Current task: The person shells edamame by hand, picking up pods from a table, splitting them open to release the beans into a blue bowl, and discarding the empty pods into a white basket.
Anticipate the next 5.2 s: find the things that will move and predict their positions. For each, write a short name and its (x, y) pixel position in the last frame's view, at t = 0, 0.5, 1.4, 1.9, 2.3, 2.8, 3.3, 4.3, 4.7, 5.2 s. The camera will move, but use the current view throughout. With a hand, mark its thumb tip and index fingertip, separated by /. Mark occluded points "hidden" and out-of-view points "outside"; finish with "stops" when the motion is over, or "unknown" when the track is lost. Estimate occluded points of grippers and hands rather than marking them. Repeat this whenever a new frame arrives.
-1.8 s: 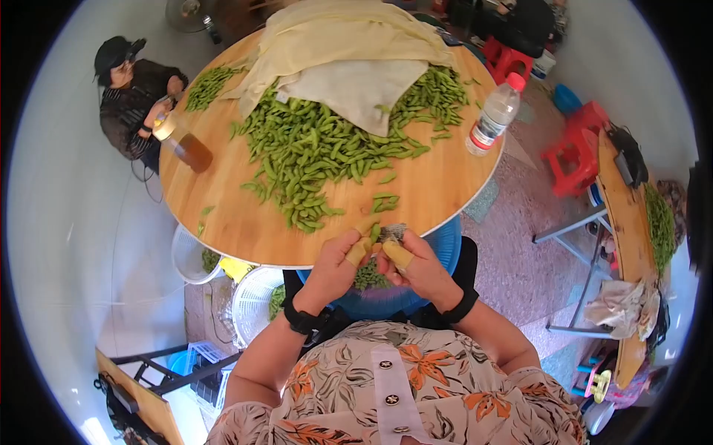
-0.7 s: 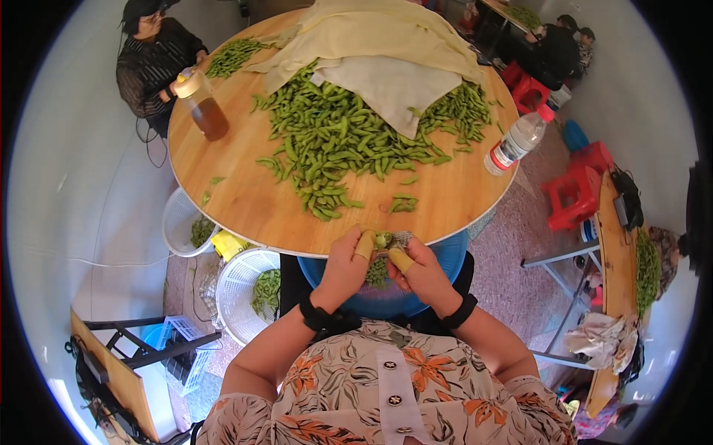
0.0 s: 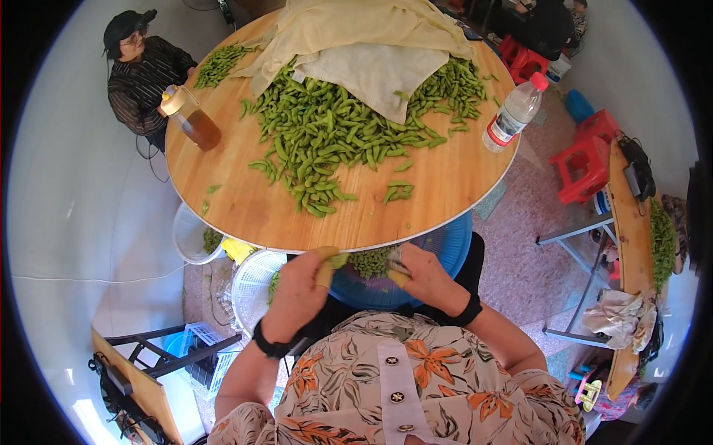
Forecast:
small blade with wrapped handle: (396, 259) (407, 245) (406, 216) (410, 227) (408, 232) (403, 237) (398, 246) (399, 256) (401, 231) (394, 236)
green edamame pod: hidden hidden (387, 207) (395, 232) (390, 235) (387, 246) (390, 263) hidden hidden hidden
green edamame pod: hidden hidden hidden hidden hidden hidden hidden hidden (374, 214) (378, 237)
left hand: (329, 264)/(335, 251) (338, 206)/(344, 199) (374, 220)/(382, 210) (384, 238)/(395, 225) (380, 241)/(381, 235) (375, 251)/(374, 242) (376, 264)/(381, 257) (332, 243)/(337, 234) (375, 225)/(379, 213) (375, 243)/(373, 234)
right hand: (393, 273)/(392, 260) (402, 257)/(403, 259) (403, 230)/(394, 227) (402, 244)/(390, 239) (401, 248)/(394, 241) (403, 259)/(403, 249) (399, 257)/(394, 265) (393, 267)/(401, 264) (400, 245)/(391, 245) (395, 254)/(388, 236)

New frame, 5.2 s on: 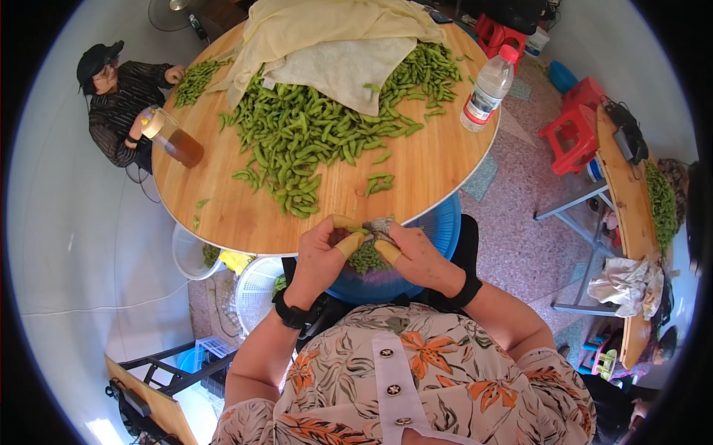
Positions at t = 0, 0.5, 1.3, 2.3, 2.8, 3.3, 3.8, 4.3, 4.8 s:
small blade with wrapped handle: (379, 228) (380, 229) (382, 236) (393, 203) (380, 228) (388, 248) (397, 226) (394, 211) (397, 207)
green edamame pod: (363, 231) (366, 235) (369, 247) (376, 216) (366, 236) hidden hidden hidden hidden
green edamame pod: hidden hidden hidden hidden hidden hidden (378, 183) (373, 214) (381, 208)
left hand: (360, 237)/(358, 228) (360, 240)/(360, 233) (360, 254)/(363, 244) (372, 230)/(367, 229) (366, 244)/(360, 240) (329, 267)/(319, 259) (370, 190)/(378, 180) (373, 226)/(374, 212) (373, 224)/(379, 200)
right hand: (382, 246)/(373, 229) (380, 249)/(375, 235) (378, 243)/(370, 248) (379, 216)/(376, 208) (374, 239)/(374, 230) (382, 260)/(388, 254) (398, 232)/(397, 244) (386, 221)/(383, 226) (388, 224)/(384, 227)

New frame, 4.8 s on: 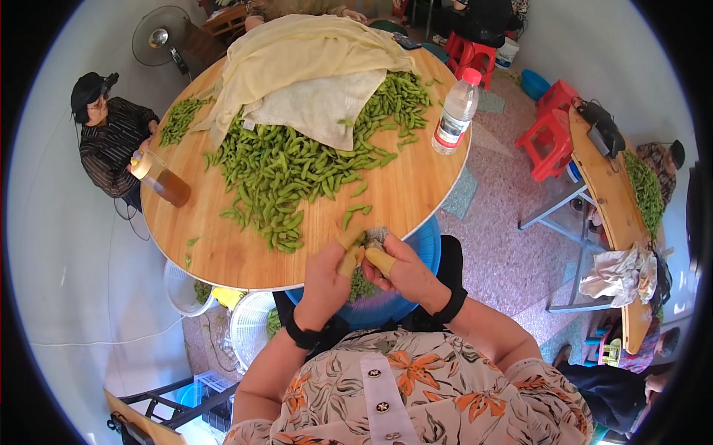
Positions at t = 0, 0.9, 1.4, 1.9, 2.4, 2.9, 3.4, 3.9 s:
small blade with wrapped handle: (375, 236) (371, 251) (370, 257) (372, 257) (369, 256) (373, 253) (370, 259) (367, 256)
green edamame pod: (361, 238) (354, 255) (363, 272) (361, 273) (357, 269) (344, 266) (358, 273) (352, 271)
left hand: (355, 253)/(358, 231) (344, 254)/(351, 254) (356, 275)/(361, 271) (352, 271)/(360, 270) (358, 275)/(357, 266) (344, 272)/(347, 263) (352, 275)/(357, 266) (348, 279)/(352, 267)
right hand: (369, 252)/(365, 255) (367, 265)/(364, 267) (366, 271)/(367, 259) (368, 273)/(365, 268) (364, 271)/(369, 261) (367, 270)/(365, 256) (362, 275)/(357, 268) (357, 272)/(355, 267)

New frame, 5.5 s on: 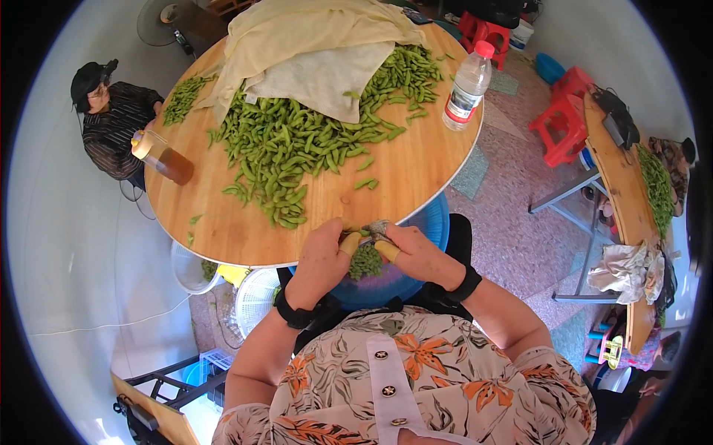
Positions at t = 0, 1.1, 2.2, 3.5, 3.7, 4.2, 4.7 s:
small blade with wrapped handle: (379, 230) (367, 239) (365, 237) (368, 201) (370, 215) (374, 219) (375, 228)
green edamame pod: (363, 233) (353, 253) (297, 306) hidden hidden hidden hidden
green edamame pod: hidden hidden hidden (346, 187) (354, 209) (357, 214) (359, 228)
left hand: (355, 237)/(353, 232) (345, 255)/(345, 249) (302, 295)/(292, 282) (345, 198)/(333, 189) (348, 225)/(350, 203) (349, 234)/(352, 206) (352, 241)/(361, 228)
right hand: (380, 245)/(372, 236) (362, 253)/(363, 258) (371, 248)/(364, 239) (369, 213)/(362, 222) (367, 223)/(363, 235) (369, 231)/(364, 238) (364, 236)/(360, 239)

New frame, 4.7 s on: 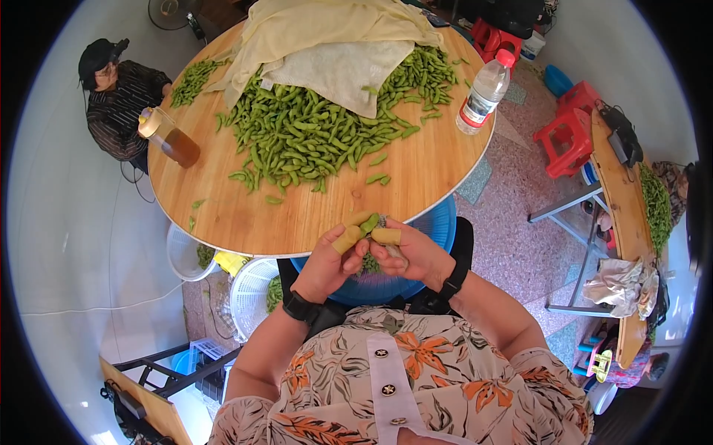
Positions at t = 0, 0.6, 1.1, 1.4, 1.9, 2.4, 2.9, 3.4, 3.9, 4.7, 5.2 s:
small blade with wrapped handle: (385, 224) (382, 226) (386, 240) (374, 248) (381, 238) (381, 252) (369, 250) (369, 246) (372, 263) (366, 207) (380, 205)
green edamame pod: (370, 222) (368, 224) (375, 251) (373, 261) (372, 261) (368, 274) (331, 261) (356, 269) (278, 322) hidden hidden
green edamame pod: hidden hidden hidden hidden hidden hidden hidden hidden hidden (325, 175) (361, 207)
left hand: (361, 235)/(370, 223) (354, 224)/(353, 223) (365, 253)/(361, 249) (369, 265)/(364, 257) (360, 268)/(357, 262) (366, 281)/(362, 278) (318, 268)/(316, 270) (352, 272)/(351, 277) (256, 220)/(255, 216) (308, 190)/(317, 168) (351, 221)/(354, 196)
right hand: (374, 231)/(370, 234) (374, 237)/(371, 238) (370, 262)/(375, 245) (372, 264)/(375, 253) (380, 254)/(377, 245) (372, 272)/(368, 265) (362, 271)/(359, 255) (361, 264)/(355, 255) (372, 277)/(378, 269) (367, 224)/(359, 226) (375, 219)/(368, 221)

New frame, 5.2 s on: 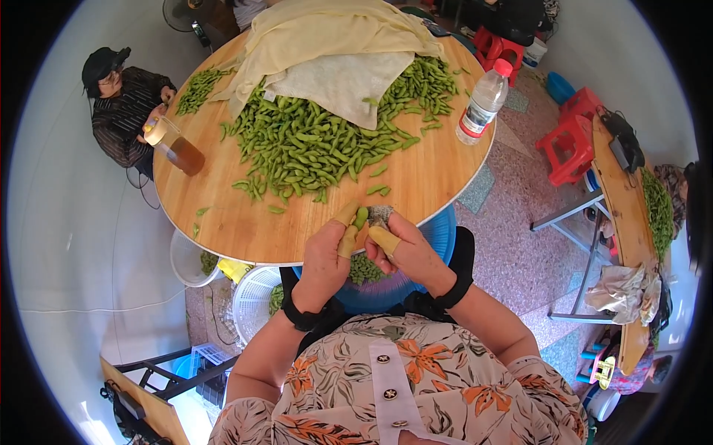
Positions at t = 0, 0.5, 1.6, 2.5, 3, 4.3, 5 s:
small blade with wrapped handle: (380, 216) (381, 224) (386, 232) (385, 249) (390, 258) (377, 226) (383, 236)
green edamame pod: (361, 217) (366, 230) (365, 245) (372, 257) (308, 297) hidden hidden
green edamame pod: hidden hidden hidden hidden hidden (359, 227) (368, 240)
left hand: (351, 231)/(355, 206) (358, 243)/(363, 221) (351, 248)/(353, 241) (365, 271)/(367, 264) (300, 286)/(294, 277) (352, 241)/(358, 218) (357, 250)/(363, 239)
right hand: (374, 230)/(368, 231) (376, 235)/(369, 239) (371, 251)/(379, 236) (373, 263)/(374, 254) (385, 272)/(390, 262) (371, 241)/(369, 244) (376, 251)/(375, 253)

